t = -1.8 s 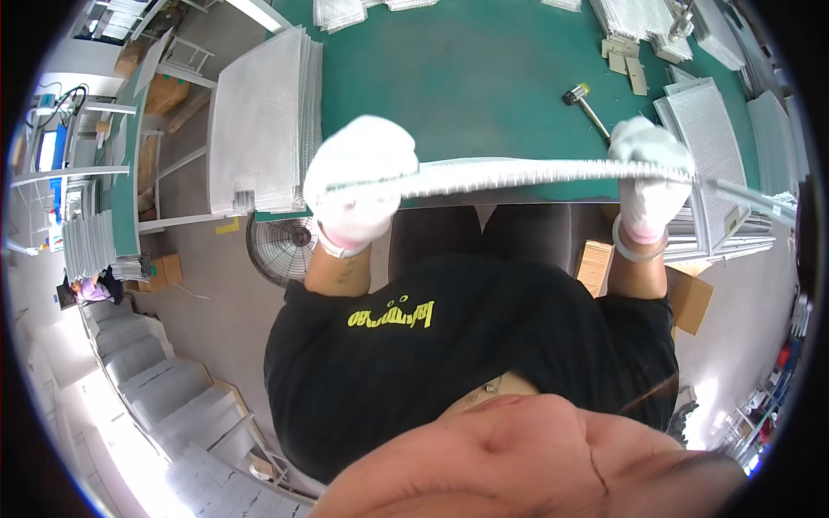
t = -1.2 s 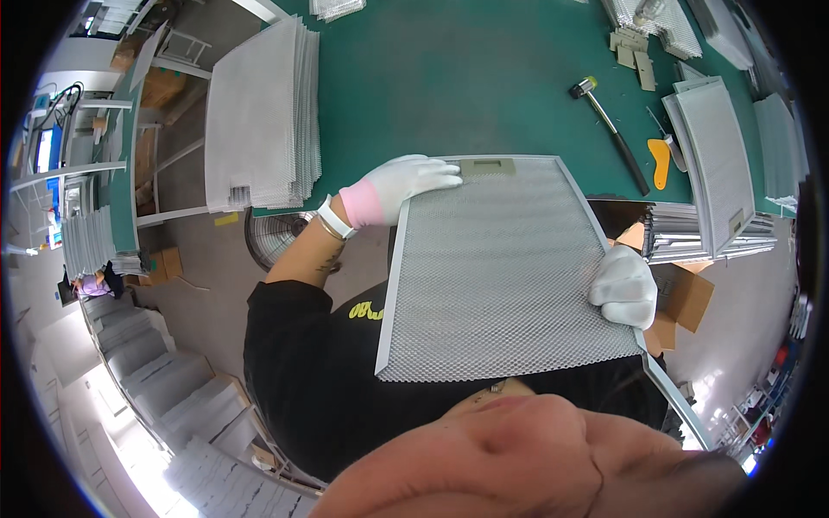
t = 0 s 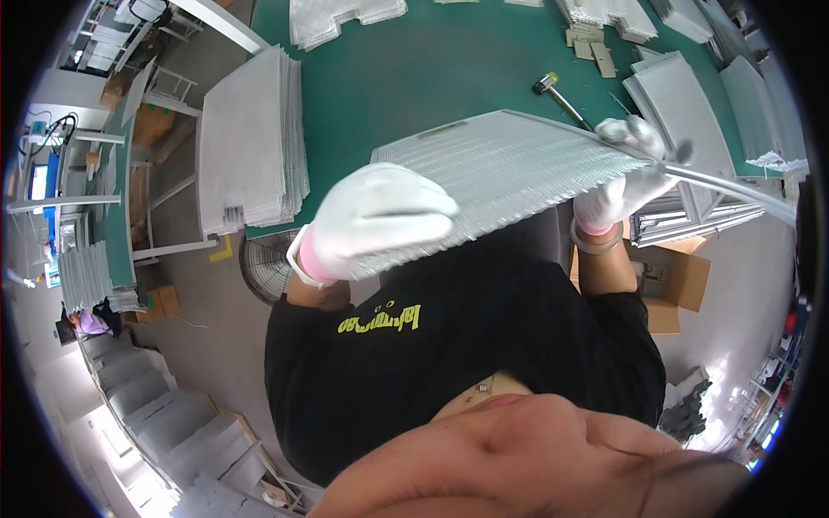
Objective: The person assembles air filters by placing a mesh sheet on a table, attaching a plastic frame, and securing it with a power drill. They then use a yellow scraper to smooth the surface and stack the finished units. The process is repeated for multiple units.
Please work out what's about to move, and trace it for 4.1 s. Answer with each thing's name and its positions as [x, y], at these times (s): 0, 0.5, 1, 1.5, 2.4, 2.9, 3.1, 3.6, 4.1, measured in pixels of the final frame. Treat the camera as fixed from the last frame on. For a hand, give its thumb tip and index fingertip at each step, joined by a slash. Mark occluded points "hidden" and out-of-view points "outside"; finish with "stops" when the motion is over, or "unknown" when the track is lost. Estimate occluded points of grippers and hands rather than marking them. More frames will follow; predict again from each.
framed metal mesh filter: [503, 179] [496, 126] [499, 126] [488, 128] [452, 134] [452, 122] [455, 122] [448, 125] [451, 127]
left hand: [427, 249]/[440, 223] [369, 119]/[375, 87] [378, 104]/[382, 75] [387, 111]/[393, 82] [387, 91]/[301, 72] [360, 72]/[316, 50] [364, 73]/[325, 51] [359, 81]/[333, 51] [368, 80]/[338, 53]
right hand: [615, 178]/[686, 139] [619, 102]/[656, 39] [648, 103]/[635, 46] [627, 107]/[589, 63] [494, 88]/[420, 62] [492, 67]/[424, 41] [497, 66]/[426, 42] [454, 69]/[369, 56] [452, 73]/[375, 56]

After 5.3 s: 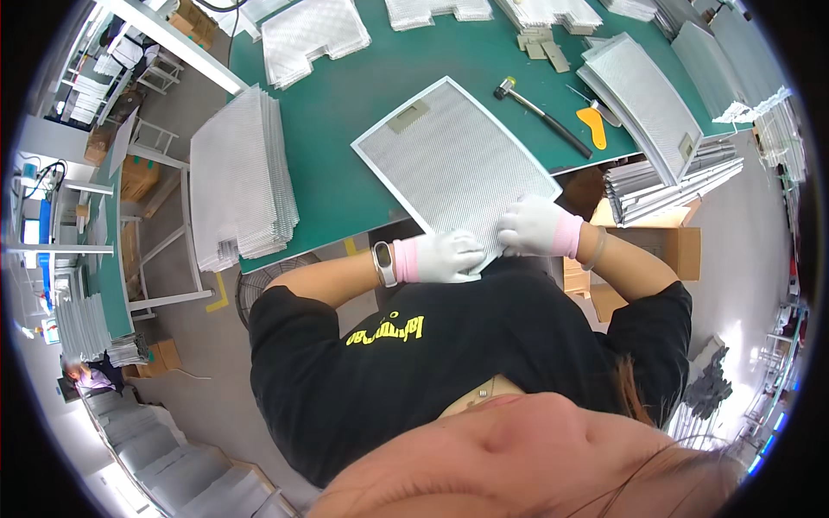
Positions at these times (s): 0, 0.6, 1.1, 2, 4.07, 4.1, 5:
framed metal mesh filter: [456, 168] [471, 183] [468, 188] [462, 202] [454, 159] [455, 154] [500, 208]
yellow plastic scraper: [590, 126] [590, 126] [592, 130] [428, 139] [573, 113] stops
left hand: [471, 274]/[477, 260] [418, 116]/[404, 107] [426, 117]/[424, 125] [424, 118]/[422, 126] [443, 234]/[464, 222] [438, 219]/[459, 208] [443, 233]/[455, 210]
right hand: [513, 235]/[516, 231] [594, 130]/[607, 117] [598, 143]/[609, 132] [453, 161]/[443, 136] [541, 197]/[527, 179] [541, 186]/[528, 170] [612, 205]/[592, 181]

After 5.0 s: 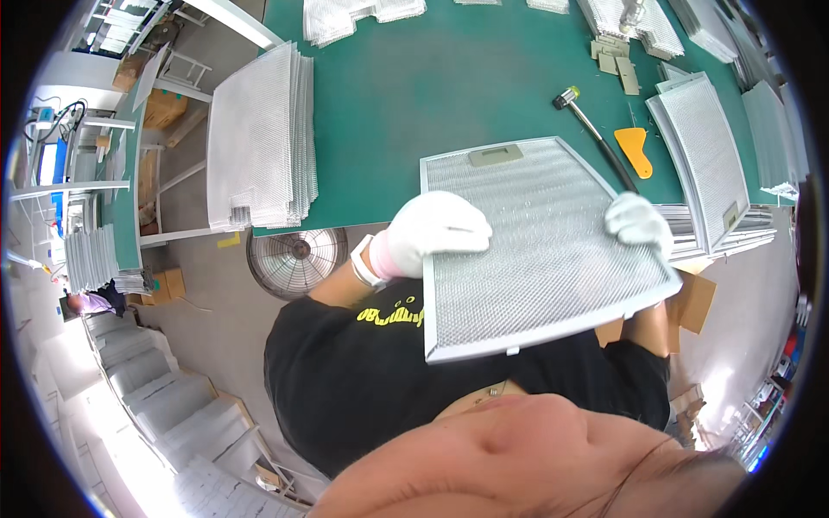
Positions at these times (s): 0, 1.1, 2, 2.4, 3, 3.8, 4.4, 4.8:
framed metal mesh filter: [531, 246] [522, 246] [514, 112] [448, 114] [444, 97] [445, 93] [440, 98] [447, 88]
mallet with black handle: [597, 136] [597, 136] [597, 136] [597, 136] [618, 128] [741, 167] [611, 175] [611, 175]
left hand: [465, 250]/[484, 232] [430, 167]/[439, 141] [403, 117]/[401, 98] [547, 119]/[573, 86] [596, 126]/[576, 110] [605, 110]/[599, 61] [593, 142]/[584, 105] [601, 115]/[586, 120]
right hand: [642, 287]/[633, 246] [627, 301]/[616, 254] [639, 119]/[657, 76] [570, 158]/[571, 135] [619, 151]/[621, 137] [715, 216]/[717, 170] outside unknown

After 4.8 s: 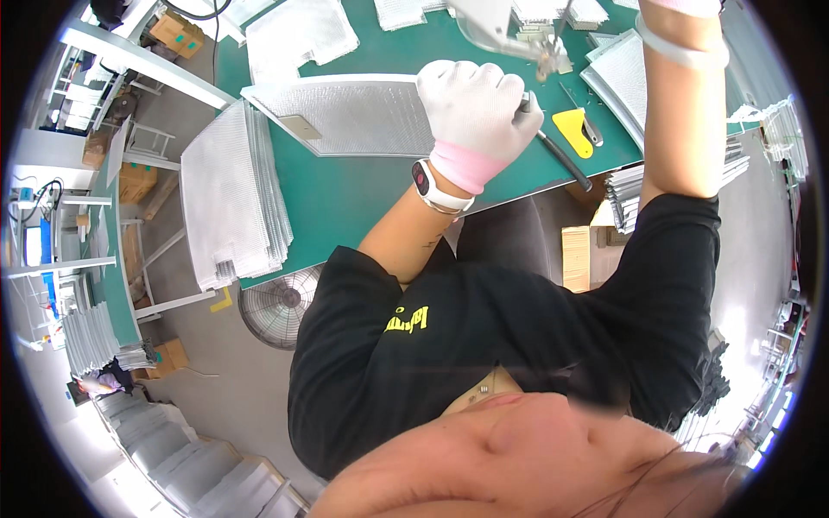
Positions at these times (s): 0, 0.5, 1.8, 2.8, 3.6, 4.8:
framed metal mesh filter: [378, 117] [380, 115] [370, 122] [488, 238] [487, 248] [502, 231]
orange power drill on support arm: [538, 32] [527, 30] outside [556, 5] [578, 39] [624, 25]
left hand: [523, 98]/[510, 108] [522, 101]/[520, 95] [522, 110]/[506, 99] [464, 215]/[456, 206] [482, 235]/[479, 216] [480, 213]/[468, 192]

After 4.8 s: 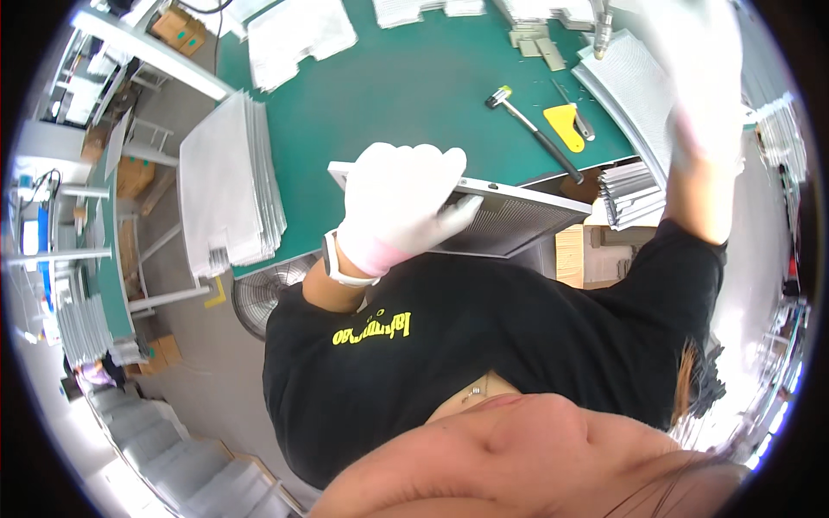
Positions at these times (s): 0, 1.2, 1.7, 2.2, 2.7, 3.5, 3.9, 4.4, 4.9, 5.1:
framed metal mesh filter: [486, 214] [627, 90] [649, 86] [645, 90] [642, 80] stops
orange power drill on support arm: [609, 19] outside stops
notched mesh sheet: hidden hidden hidden [220, 183] [220, 183] [213, 190] [231, 180] [272, 159] [400, 141] [392, 137]
left hand: [464, 197]/[451, 176] [576, 93]/[573, 65] [602, 63]/[590, 50] [441, 107]/[421, 75] [247, 225]/[209, 228] [185, 246]/[186, 243] [148, 271]/[158, 264] [311, 245]/[267, 215] [310, 77]/[293, 78] [273, 68]/[256, 68]
right hand: [570, 116]/outside [670, 148]/[686, 156] [668, 144]/[669, 150] [670, 144]/[667, 144] [666, 146]/[689, 158] [453, 371]/[438, 376] [385, 408]/[370, 411] [430, 164]/[420, 166] [428, 135]/[405, 124] [368, 66]/[360, 55]

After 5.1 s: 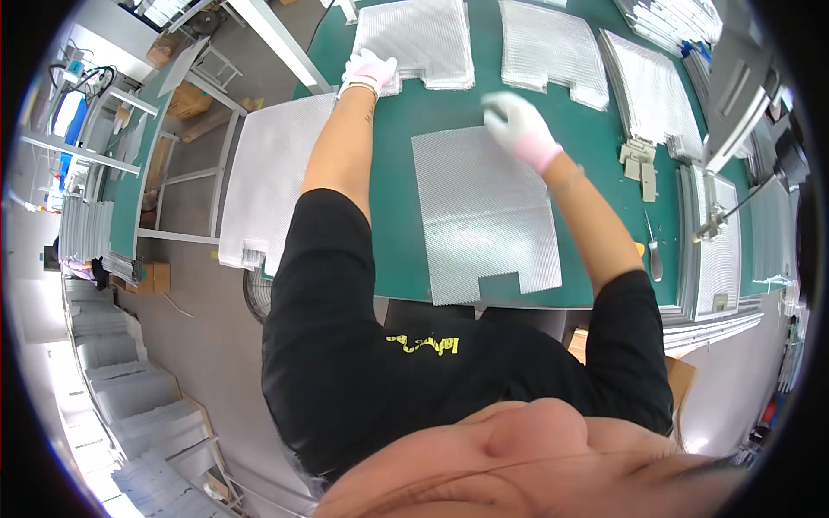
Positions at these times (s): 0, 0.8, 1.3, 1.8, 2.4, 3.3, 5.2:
notched mesh sheet: [484, 214] [484, 214] [483, 221] [484, 220] [482, 219] [484, 192] hidden
notched mesh sheet: [414, 41] [456, 123] [496, 207] [485, 217] [483, 215] [485, 188] hidden
notched mesh sheet: [552, 49] [552, 49] hidden hidden hidden [560, 57] [484, 194]
left hand: [385, 65]/[367, 56] [400, 154]/[375, 118] [460, 258]/[442, 224] [455, 260]/[439, 226] [454, 262]/[437, 227] [438, 240]/[413, 188] [440, 235]/[421, 201]
right hand: [489, 121]/[485, 102] [555, 153]/[574, 90] [549, 254]/[560, 220] [541, 253]/[554, 222] [539, 254]/[550, 223] [588, 69]/[610, 60] [543, 254]/[553, 234]

